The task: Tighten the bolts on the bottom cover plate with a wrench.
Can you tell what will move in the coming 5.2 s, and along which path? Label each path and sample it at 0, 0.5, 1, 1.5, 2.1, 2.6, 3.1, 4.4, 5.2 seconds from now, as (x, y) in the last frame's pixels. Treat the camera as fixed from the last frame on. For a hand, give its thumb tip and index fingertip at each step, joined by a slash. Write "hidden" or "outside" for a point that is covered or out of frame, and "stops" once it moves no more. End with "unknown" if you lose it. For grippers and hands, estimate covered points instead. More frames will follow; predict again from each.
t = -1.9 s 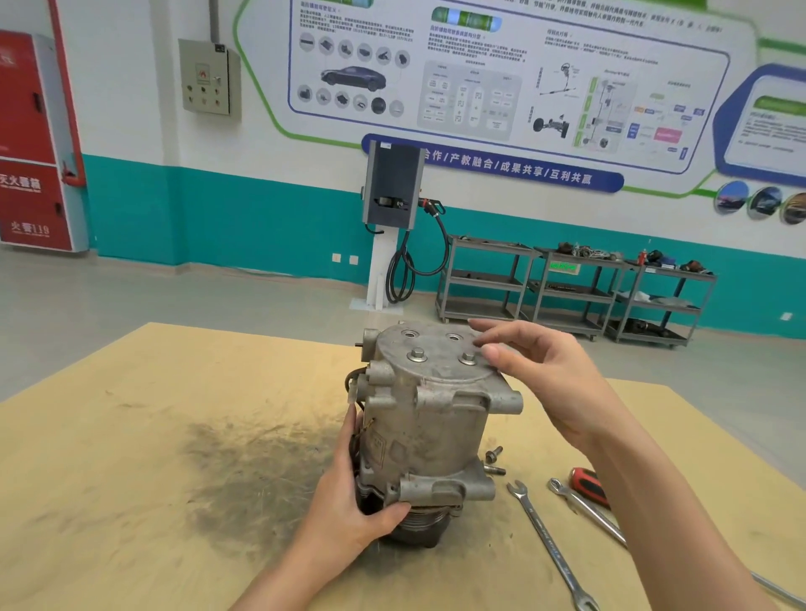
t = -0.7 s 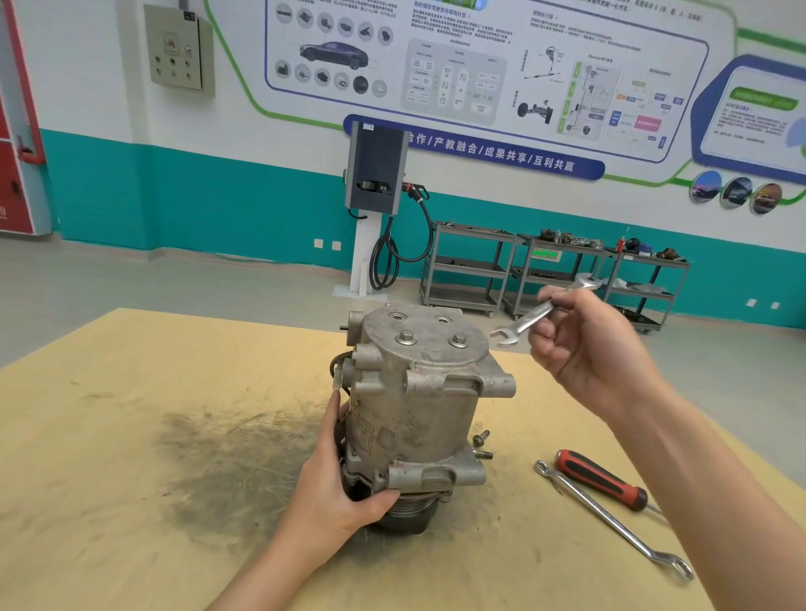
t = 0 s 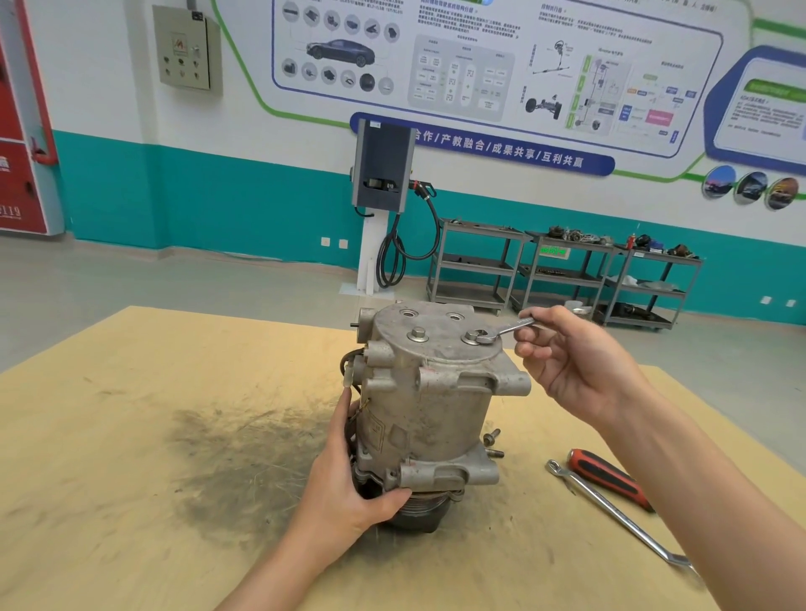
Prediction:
silver open-end wrench: (526, 324) (576, 357) (579, 362) (552, 344) (575, 357) (518, 275) (517, 302) (567, 531) (559, 537)
gray metal compressor: (427, 411) (427, 411) (427, 411) (427, 411) (427, 411) (427, 411) (432, 410) (476, 415) (476, 415)
left hand: (413, 489)/(353, 385) (412, 490)/(354, 383) (415, 489)/(356, 383) (412, 489)/(355, 386) (414, 488)/(357, 386) (415, 491)/(352, 386) (401, 489)/(336, 384) (445, 520)/(390, 412) (444, 508)/(396, 419)
right hand: (524, 312)/(522, 315) (559, 342)/(544, 350) (560, 350)/(542, 354) (553, 333)/(523, 335) (560, 347)/(529, 347) (512, 261)/(485, 273) (517, 283)/(491, 298) (594, 567)/(553, 531) (491, 463)/(481, 463)

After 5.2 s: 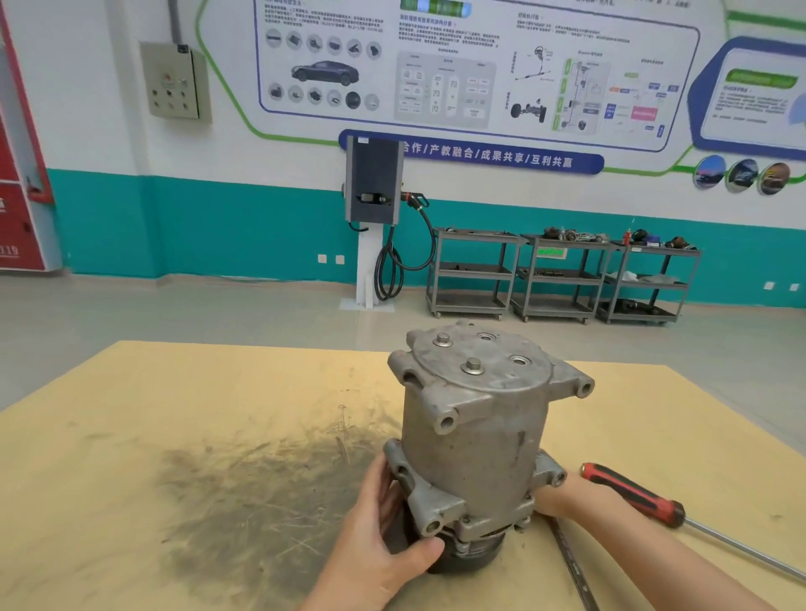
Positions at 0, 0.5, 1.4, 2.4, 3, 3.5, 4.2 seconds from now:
left hand: (447, 545)/(393, 446) (452, 549)/(397, 442) (454, 559)/(395, 443) (452, 549)/(409, 448) (462, 561)/(405, 443) stops
right hand: (497, 485)/(488, 485) (527, 482)/(522, 489) (522, 313)/(523, 320) (525, 316)/(506, 309) (524, 321)/(503, 319) (503, 349)/(504, 344) (520, 342)/(496, 343)

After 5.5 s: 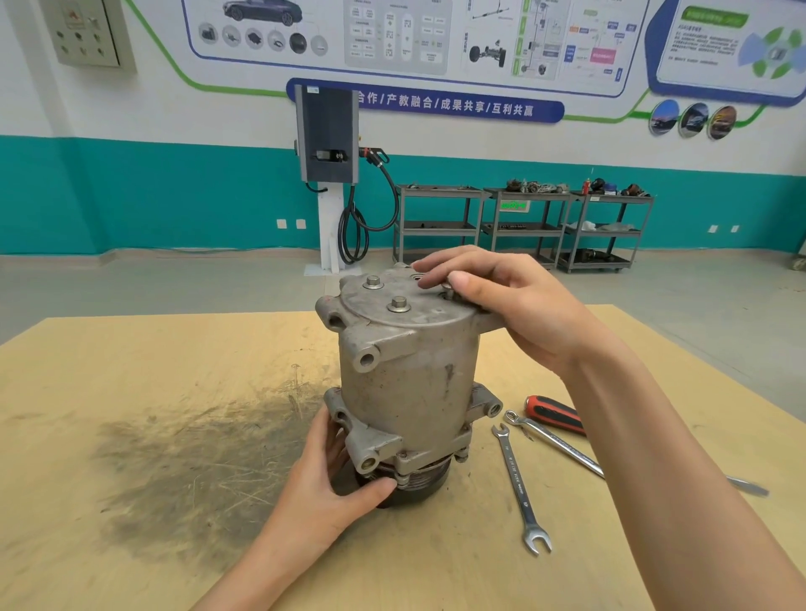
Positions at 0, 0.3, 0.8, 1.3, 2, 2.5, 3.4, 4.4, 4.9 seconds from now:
right hand: (444, 279)/(423, 284) (436, 281)/(429, 281) (439, 276)/(422, 277) (445, 284)/(431, 289) (431, 284)/(446, 286) (434, 282)/(438, 289) (437, 285)/(437, 283) (445, 280)/(432, 283) (443, 287)/(432, 292)

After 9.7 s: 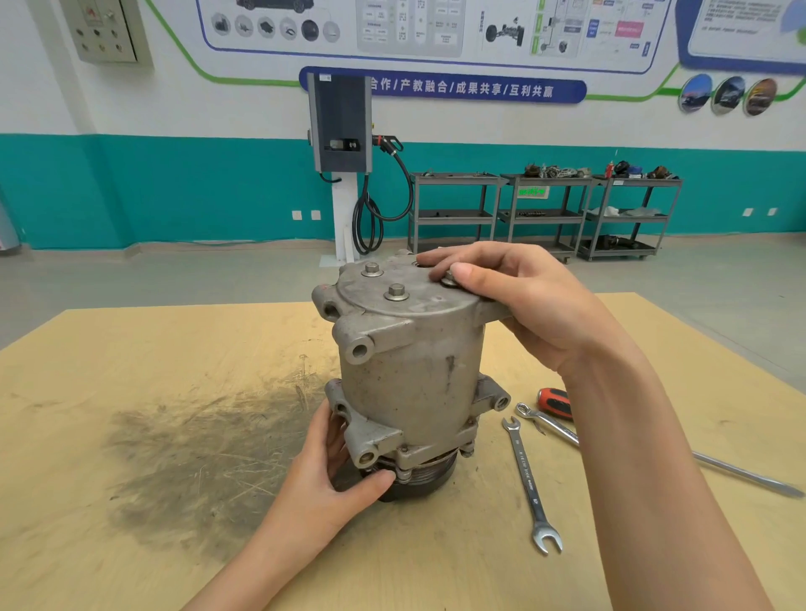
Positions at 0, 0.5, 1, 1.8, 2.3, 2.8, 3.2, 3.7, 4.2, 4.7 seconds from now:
right hand: (448, 277)/(432, 278) (444, 276)/(438, 277) (436, 275)/(454, 279) (448, 279)/(431, 278) (441, 274)/(445, 275) (441, 277)/(441, 280) (434, 275)/(455, 275) (438, 279)/(444, 282) (430, 276)/(445, 285) (441, 278)/(441, 279)

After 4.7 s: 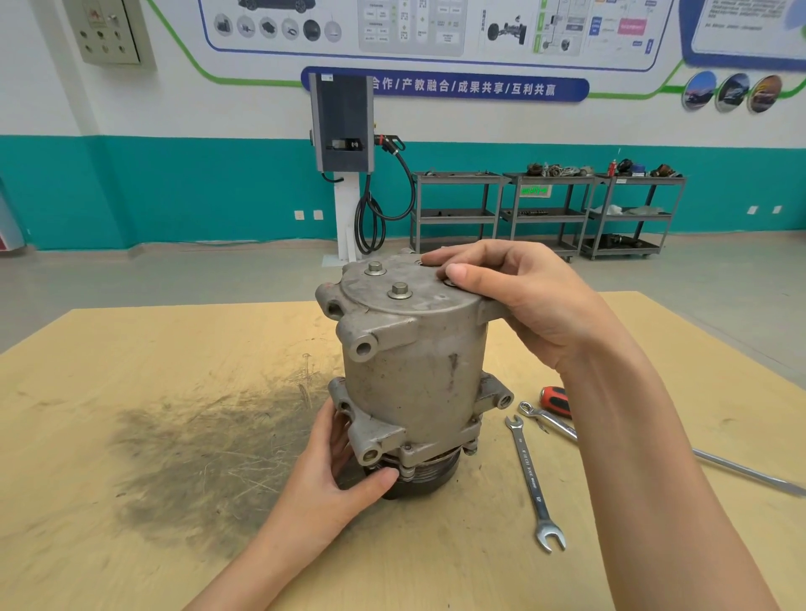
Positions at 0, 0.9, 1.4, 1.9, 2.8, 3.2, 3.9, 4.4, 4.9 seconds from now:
right hand: (444, 276)/(444, 278) (445, 274)/(442, 278) (443, 271)/(441, 272) (445, 271)/(438, 272) (451, 279)/(437, 278) (448, 278)/(440, 279) (450, 278)/(440, 282) (500, 243)/(482, 235) (614, 518)/(558, 496)

